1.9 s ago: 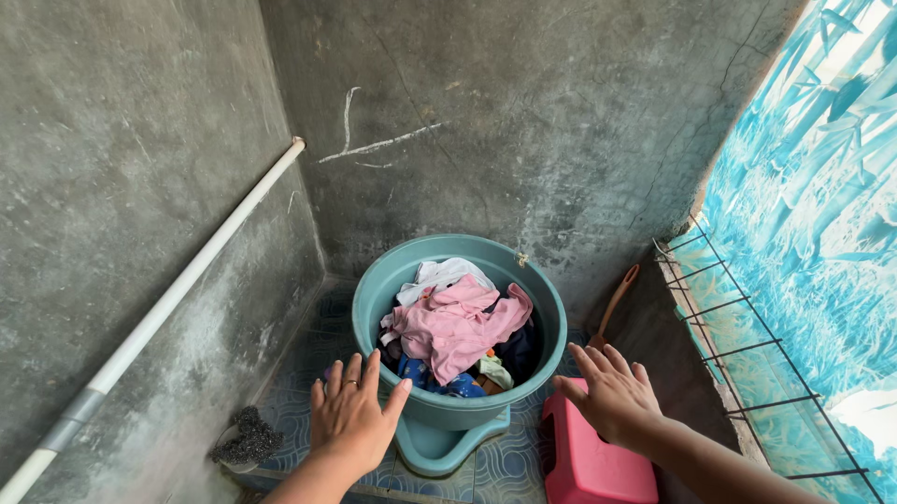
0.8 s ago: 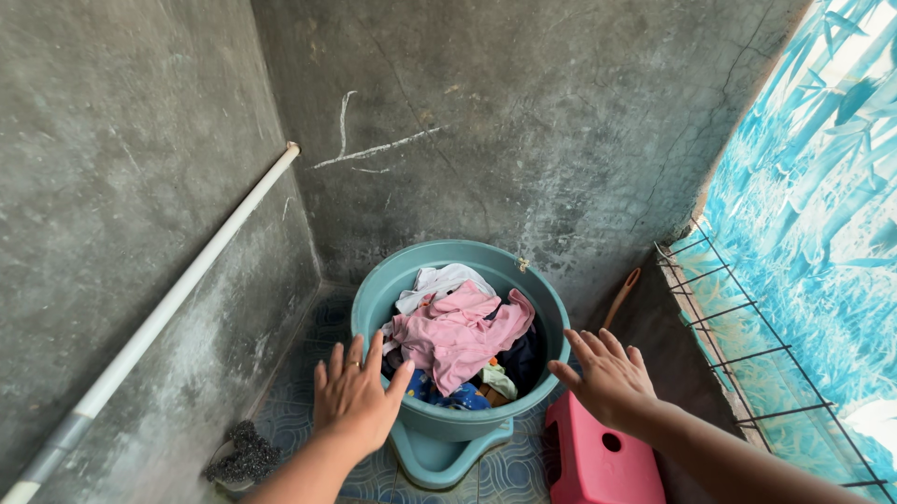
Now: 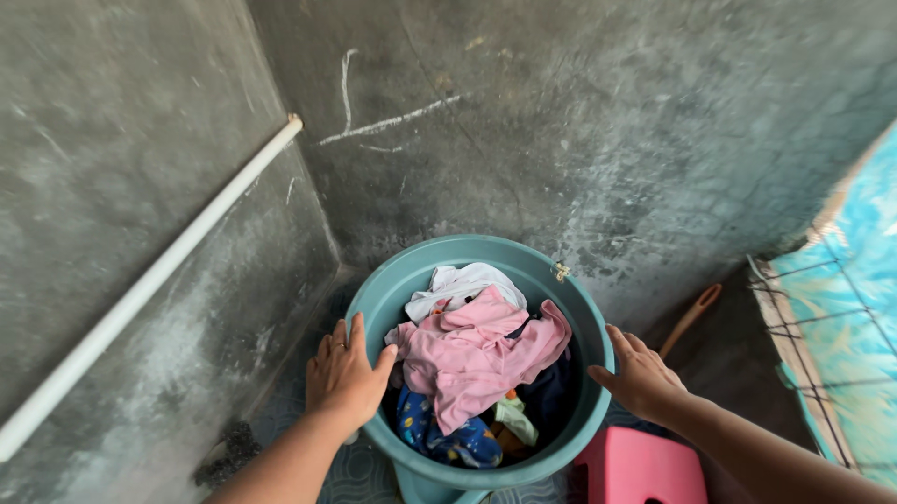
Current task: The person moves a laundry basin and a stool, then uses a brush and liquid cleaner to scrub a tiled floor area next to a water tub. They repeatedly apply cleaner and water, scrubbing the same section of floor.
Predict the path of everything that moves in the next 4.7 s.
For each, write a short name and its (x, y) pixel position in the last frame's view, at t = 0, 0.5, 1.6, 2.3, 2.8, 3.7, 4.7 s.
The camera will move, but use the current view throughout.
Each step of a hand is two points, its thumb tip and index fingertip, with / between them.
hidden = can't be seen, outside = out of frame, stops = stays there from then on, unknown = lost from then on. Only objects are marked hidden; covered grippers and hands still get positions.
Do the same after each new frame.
teal laundry basin with clothes: (478, 361) (474, 347) (464, 357) outside hidden hidden hidden
left hand: (393, 348)/(354, 312) (364, 385)/(326, 360) (292, 390)/(285, 392) unknown
right hand: (591, 372)/(613, 325) (587, 367)/(606, 331) (596, 312)/(603, 312) (410, 257)/(418, 260) outside unknown

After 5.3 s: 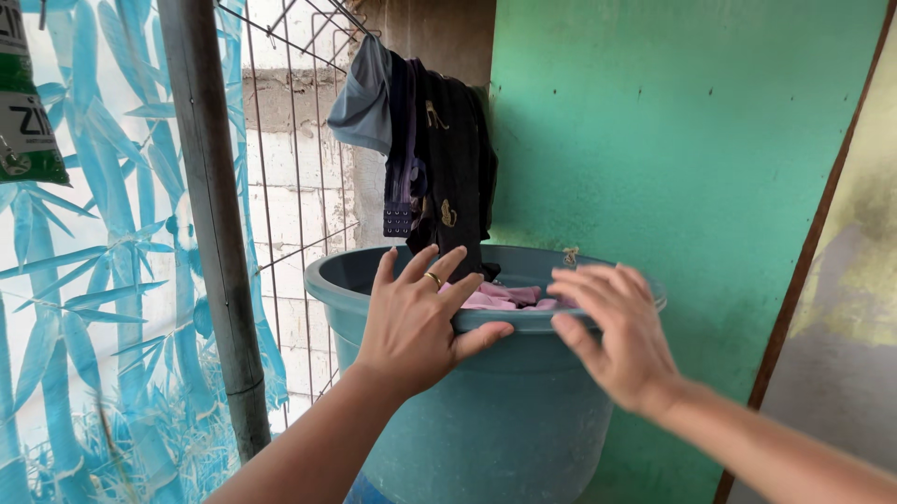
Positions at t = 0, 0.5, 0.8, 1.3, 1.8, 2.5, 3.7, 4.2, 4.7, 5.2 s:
teal laundry basin with clothes: (481, 371) (476, 347) (480, 335) (470, 298) stops
left hand: (507, 331)/(473, 278) (497, 322)/(451, 310) (506, 309)/(450, 301) (506, 307)/(457, 291) (568, 323)/(550, 301) outside outside outside outside outside
right hand: (559, 317)/(557, 288) (540, 320)/(567, 317) (550, 311)/(567, 304) (759, 464)/(789, 453) outside unknown

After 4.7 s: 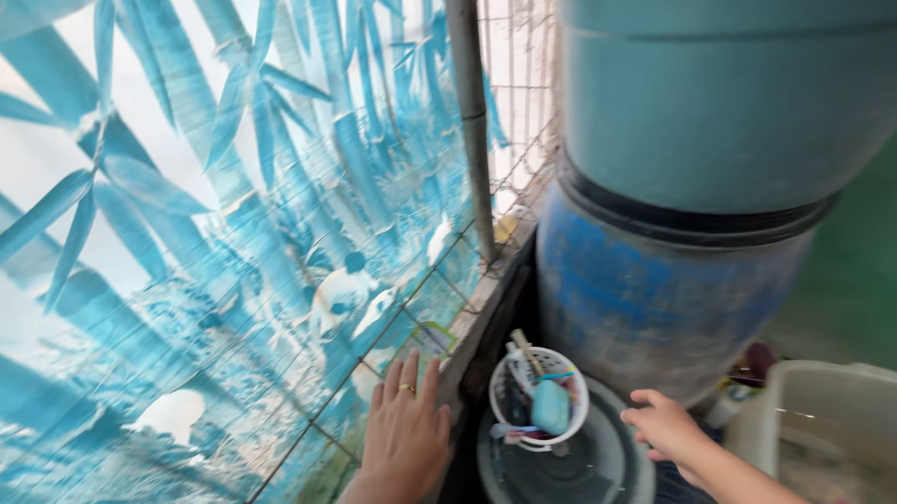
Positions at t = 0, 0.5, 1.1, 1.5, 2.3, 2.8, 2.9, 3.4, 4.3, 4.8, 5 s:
white perforated toiletry basket: (538, 396) (538, 396) (536, 367) (535, 338) outside hidden hidden outside hidden hidden hidden
left hand: (446, 409)/(433, 355) (402, 373)/(389, 331) (361, 379)/(350, 330) (390, 387)/(405, 322) outside outside outside outside outside outside outside
right hand: (628, 416)/(637, 400) (570, 389)/(575, 393) (571, 385)/(577, 383) (582, 348)/(572, 359) outside unknown

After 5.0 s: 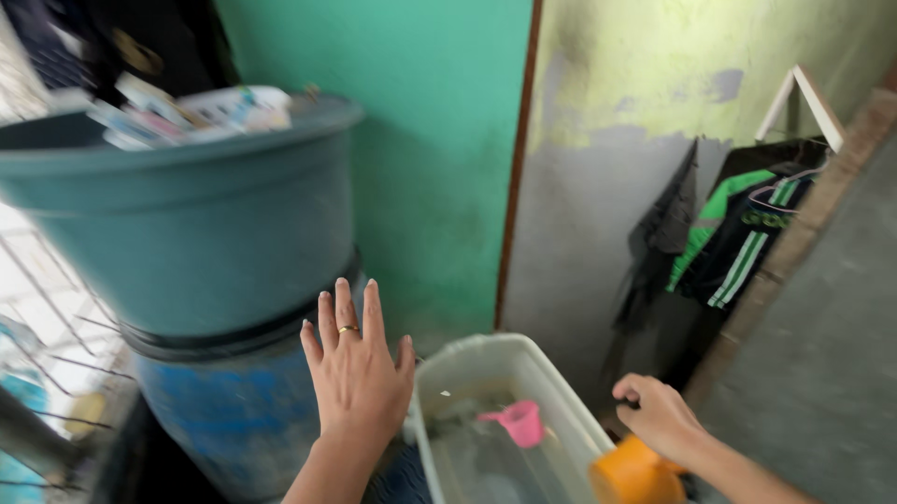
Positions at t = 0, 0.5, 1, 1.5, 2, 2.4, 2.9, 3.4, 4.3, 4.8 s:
orange water dipper: (638, 473) (638, 473) (660, 475) (679, 501) (672, 482) (661, 494) (619, 477) (586, 410) outside hidden
left hand: (405, 341)/(366, 278) (489, 411)/(464, 355) (473, 437)/(452, 387) (452, 465)/(430, 424) (463, 458)/(440, 425) (478, 464)/(457, 431) (526, 451)/(512, 446) (600, 393)/(607, 405) outside unknown
right hand: (622, 408)/(621, 392) (712, 494)/(713, 486) (721, 466)/(702, 462) (717, 437)/(708, 439) (712, 421)/(713, 424) (689, 444)/(687, 446) (635, 429)/(631, 425) (600, 428)/(593, 413) outside unknown

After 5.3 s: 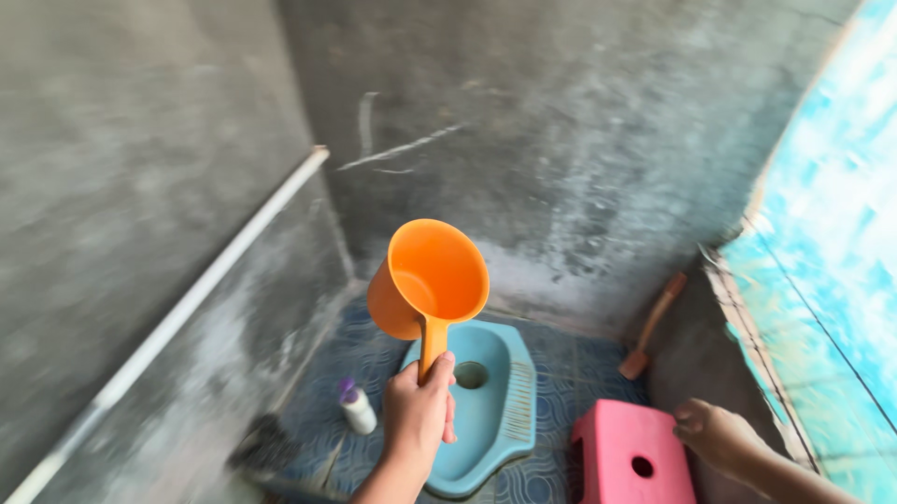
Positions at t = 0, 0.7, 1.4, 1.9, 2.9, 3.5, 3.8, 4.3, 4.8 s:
orange water dipper: (429, 283) (523, 307) (530, 331) (563, 315) (548, 429) (593, 493) outside outside (642, 487)
pink plastic stool: (634, 458) (634, 458) (634, 474) outside outside outside outside outside outside
left hand: (449, 354)/(454, 383) (516, 350)/(511, 371) (517, 375)/(509, 393) (552, 370)/(543, 396) outside outside outside outside outside
right hand: (677, 427)/(679, 413) (640, 475)/(652, 455) outside/(642, 483) outside outside outside outside outside outside

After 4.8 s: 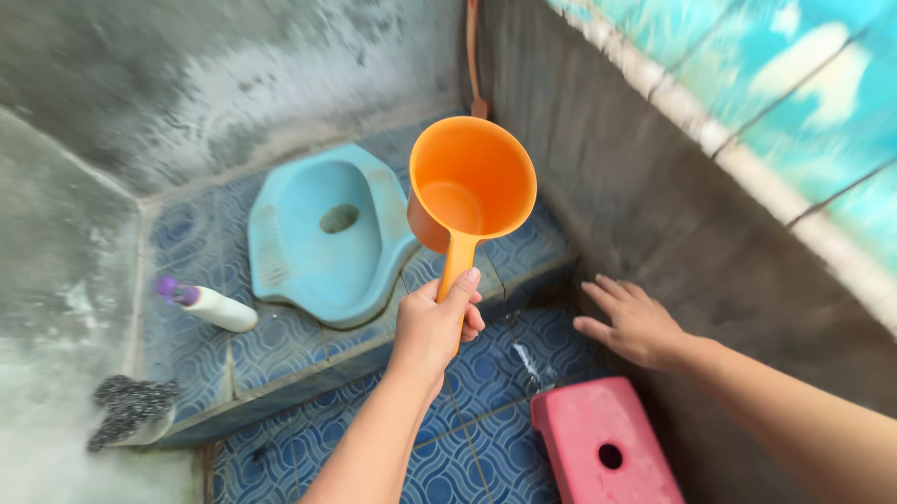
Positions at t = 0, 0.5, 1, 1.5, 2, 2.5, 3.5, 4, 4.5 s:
orange water dipper: (469, 188) outside hidden outside outside outside outside outside hidden
orange long-handled scrub brush: (472, 56) (472, 56) (472, 56) (472, 56) (472, 56) (482, 54) (419, 48) (257, 109) outside
left hand: (473, 270)/(475, 301) (87, 50)/(183, 147) outside outside outside (300, 11)/(318, 40) (259, 27)/(280, 54) outside unknown
right hand: (580, 326)/(590, 284) (571, 139)/(588, 94) outside outside (491, 15)/outside (469, 46)/(472, 49) (409, 24)/(411, 32) (191, 65)/(209, 82) outside

